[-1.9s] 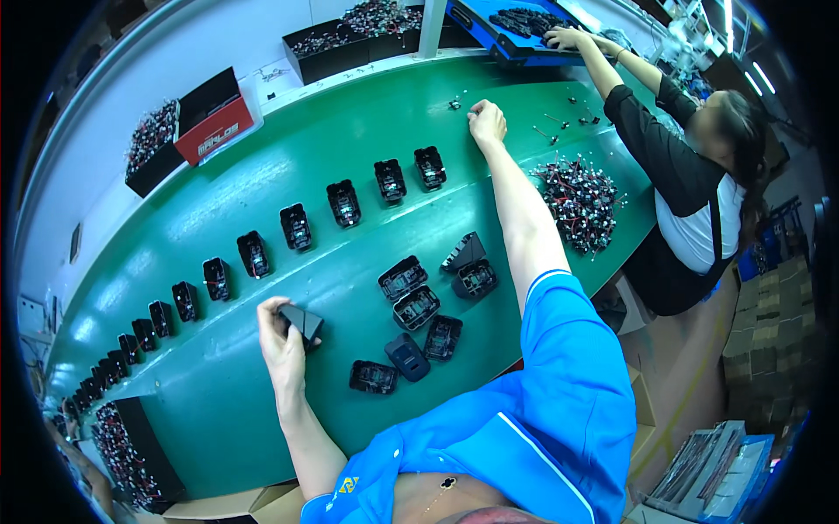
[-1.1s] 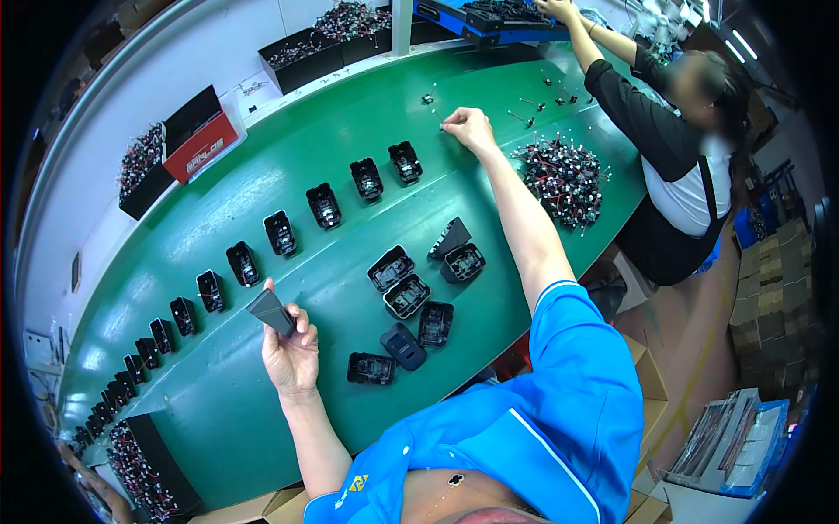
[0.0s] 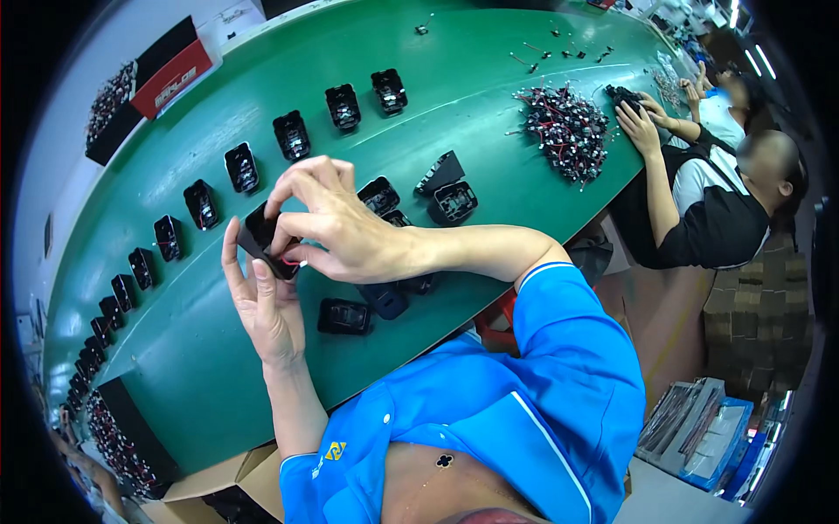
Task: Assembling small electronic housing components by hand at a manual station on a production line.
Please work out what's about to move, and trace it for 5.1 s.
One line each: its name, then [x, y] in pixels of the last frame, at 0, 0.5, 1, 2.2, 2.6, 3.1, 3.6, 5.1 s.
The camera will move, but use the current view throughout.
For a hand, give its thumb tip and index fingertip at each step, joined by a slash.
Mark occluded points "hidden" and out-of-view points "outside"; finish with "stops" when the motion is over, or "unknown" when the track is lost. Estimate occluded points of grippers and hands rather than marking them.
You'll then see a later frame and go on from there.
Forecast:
black plastic housing: [267, 241] [298, 222] [359, 94] [421, 82] stops
black plastic housing: [343, 317] [343, 317] [343, 317] [257, 254] [281, 234] [303, 230] [312, 215] [457, 70]
black plastic housing: [378, 198] [378, 198] [378, 198] [378, 198] [378, 198] hidden hidden [363, 174]
small wired component: [421, 29] [421, 29] [421, 29] [411, 38] [320, 158] [313, 235] hidden hidden
left hand: [263, 260]/[242, 222] [311, 261]/[273, 219] [343, 278]/[324, 235] [259, 254]/[268, 226] [271, 235]/[268, 202] [282, 237]/[280, 197] [325, 244]/[287, 208] [355, 179]/[353, 167]
right hand: [295, 248]/[291, 245] [313, 237]/[290, 229] [370, 134]/[369, 112] [424, 35]/[424, 34] [339, 151]/[335, 148] [334, 234]/[326, 239] [332, 221]/[322, 216] [468, 88]/[465, 47]

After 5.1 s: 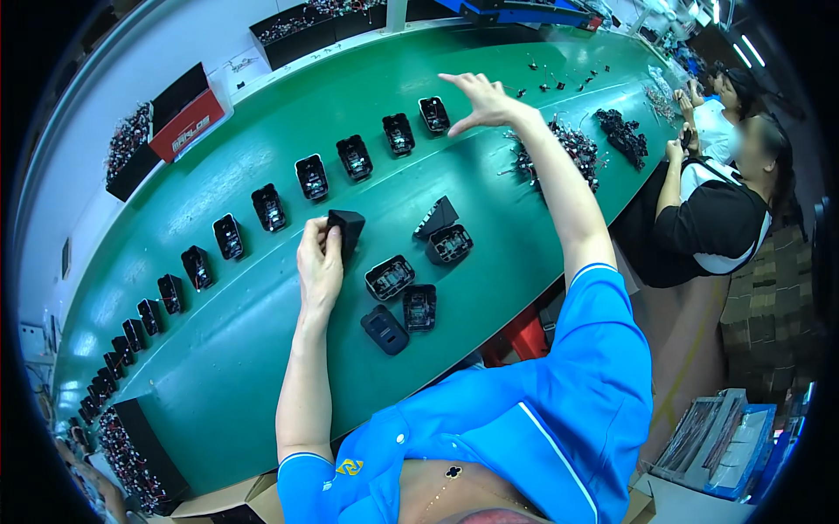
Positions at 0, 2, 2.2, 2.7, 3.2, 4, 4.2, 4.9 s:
black plastic housing: [345, 232] [294, 258] [315, 248] [340, 206] [474, 103] [467, 109] stops
black plastic housing: [389, 278] [389, 278] [389, 278] [389, 278] [399, 260] [338, 273] [333, 268] [323, 239]
small wired component: hidden hidden hidden hidden hidden [497, 99] [496, 74] [365, 194]
left hand: [340, 236]/[338, 224] [312, 266]/[287, 230] [342, 272]/[298, 233] [344, 227]/[334, 203] [392, 267]/[394, 239] [330, 265]/[348, 242] [323, 268]/[335, 242] [319, 251]/[316, 218]
right hand: [449, 132]/[442, 90] [338, 259]/[328, 253] [345, 255]/[339, 249] [361, 232]/[357, 213] [478, 127]/[479, 113] [498, 88]/[499, 88] [501, 78]/[497, 79] [370, 198]/[370, 196]

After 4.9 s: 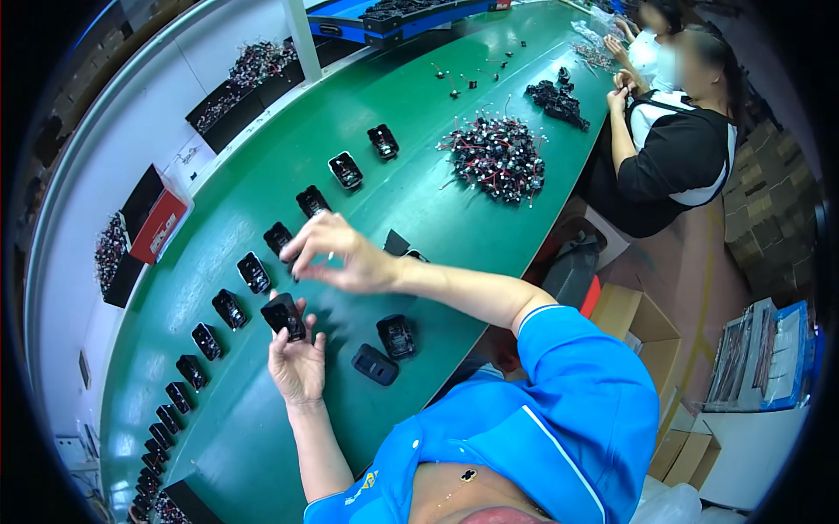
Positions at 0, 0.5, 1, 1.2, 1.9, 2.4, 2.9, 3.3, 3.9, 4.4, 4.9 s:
black plastic housing: [283, 317] [292, 307] [315, 265] [336, 260] [331, 223] [402, 121] stops
black plastic housing: [396, 244] [396, 244] [396, 244] [396, 244] [396, 244] [388, 240] [343, 263] [312, 285] [319, 233] [302, 234] [317, 229]
small wired component: [295, 274] [300, 318] hidden hidden hidden hidden hidden hidden hidden hidden hidden
small wired component: [454, 93] [454, 93] [454, 93] [454, 93] [454, 93] [454, 93] [454, 93] [449, 105] [353, 174] [329, 271] [343, 240]
left hand: [280, 331]/[272, 300] [279, 321]/[284, 295] [322, 289]/[296, 259] [350, 286]/[322, 241] [338, 247]/[331, 221] [404, 244]/[388, 230] [347, 256]/[336, 265] [290, 283]/[309, 261] [321, 238]/[313, 222] [288, 245]/[296, 217] [293, 242]/[299, 212]
right hand: [302, 275]/[300, 275] [309, 314]/[308, 316] [333, 280]/[338, 278] [344, 270]/[342, 260] [358, 258]/[351, 235] [418, 137]/[412, 128] [429, 101]/[439, 93] [441, 93]/[451, 91] [370, 187]/[370, 181] [357, 277]/[348, 271] [358, 247]/[360, 245]

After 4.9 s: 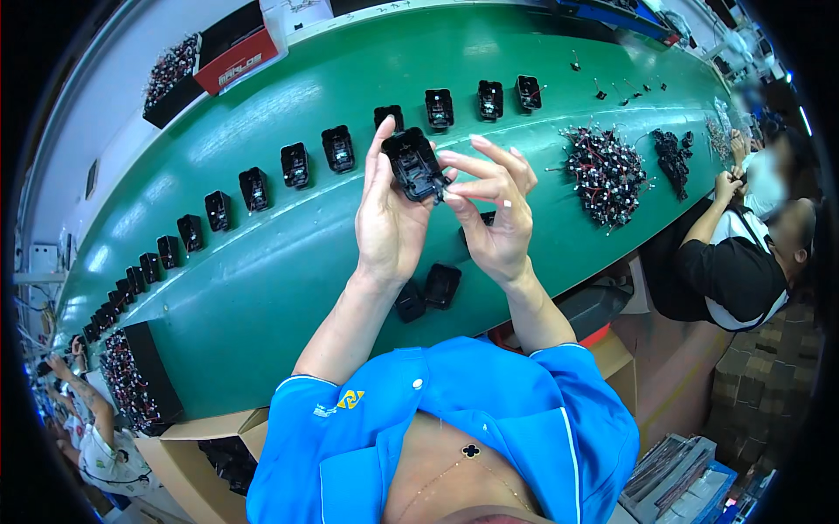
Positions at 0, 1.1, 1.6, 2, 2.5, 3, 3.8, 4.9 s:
black plastic housing: [414, 165] [503, 167] [561, 85] [562, 90] [557, 95] stops
black plastic housing: [482, 223] [482, 223] [482, 223] [501, 224] [505, 226] [457, 151] [447, 143] [550, 179]
small wired component: [600, 96] [600, 96] hidden hidden hidden [570, 50] [470, 203] hidden
left hand: [372, 155]/[391, 124] [493, 197]/[480, 145] [504, 205]/[497, 177] [494, 222]/[504, 209] [486, 227]/[503, 218] [442, 169]/[450, 140] [413, 143]/[418, 116] [512, 214]/[510, 156]
right hand: [439, 197]/[444, 198] [483, 185]/[490, 180] [548, 109]/[551, 96] [560, 114]/[560, 101] [586, 88]/[599, 93] [564, 59]/[562, 58] [459, 207]/[456, 209] [497, 193]/[510, 185]

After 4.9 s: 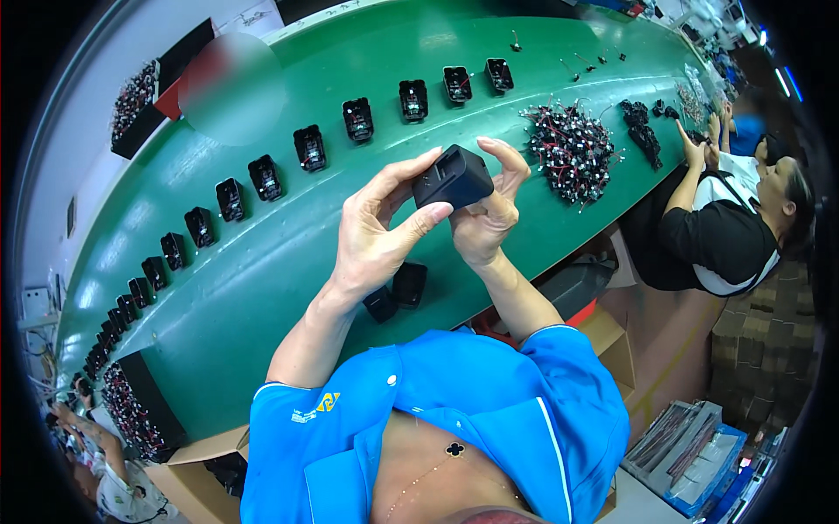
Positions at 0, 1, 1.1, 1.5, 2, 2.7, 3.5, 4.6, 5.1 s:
black plastic housing: [454, 179] [527, 69] stops
black plastic housing: [380, 304] [373, 295] [366, 284] [353, 266] [351, 206] [400, 158] [405, 146] [547, 72] [547, 72]
black plastic housing: [409, 284] [409, 284] [409, 284] [409, 284] [409, 284] [409, 284] [409, 284] [403, 237] [391, 219]
small wired component: [515, 46] [515, 46] [515, 46] [515, 46] [486, 21] [406, 167] hidden hidden hidden
small wired component: [575, 76] [575, 76] [575, 76] [575, 76] [575, 76] [575, 76] [575, 76] hidden [579, 53]
left hand: [443, 216]/[433, 153] [387, 306]/[368, 267] [385, 300]/[361, 262] [366, 282]/[343, 249] [330, 215]/[327, 182] [377, 163]/[382, 128] [415, 170]/[399, 138] [400, 241]/[401, 212] [392, 225]/[384, 197]
right hand: [430, 193]/[439, 184] [534, 90]/[532, 80] [533, 92]/[532, 81] [513, 47]/[524, 45] [480, 32]/[485, 29] [414, 184]/[408, 182] [432, 176]/[431, 166] [563, 80]/[556, 70] [571, 58]/[574, 59]

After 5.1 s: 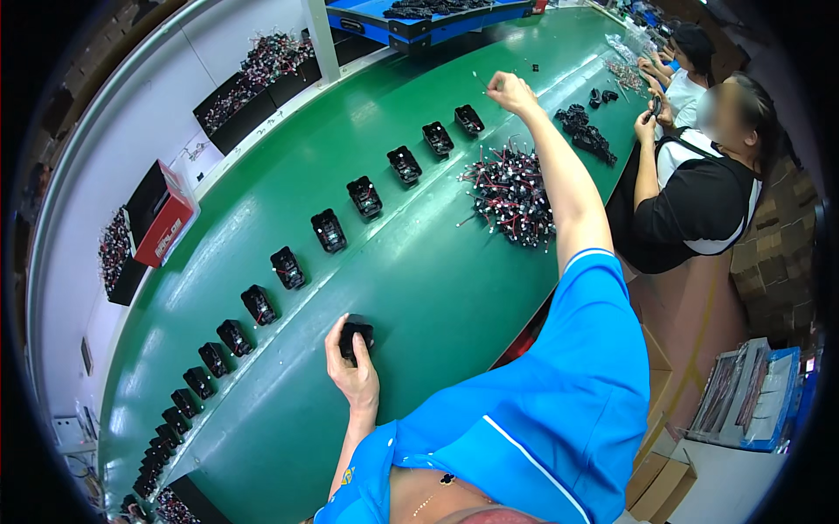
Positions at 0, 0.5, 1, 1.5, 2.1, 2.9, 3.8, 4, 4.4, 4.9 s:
black plastic housing: [355, 338] [326, 313] [311, 319] [335, 318] [369, 307] [407, 295] [488, 107] stops
small wired component: [488, 90] [356, 344] [355, 369] [383, 327] [381, 315] hidden hidden hidden hidden hidden
left hand: [360, 341]/[344, 319] [325, 322]/[317, 298] [301, 325]/[300, 297] [312, 319]/[313, 290] [359, 309]/[350, 272] [415, 317]/[394, 281] [437, 284]/[431, 261] [436, 283]/[433, 261] [434, 280]/[432, 260] [436, 275]/[435, 259]
right hand: [487, 95]/[491, 93] [356, 347]/[357, 342] [356, 370]/[355, 368] [381, 336]/[388, 335] [387, 319]/[387, 314] [414, 300]/[410, 290] [500, 123]/[492, 107] [500, 126]/[490, 110] [451, 216]/[449, 205] [533, 427]/[514, 435]

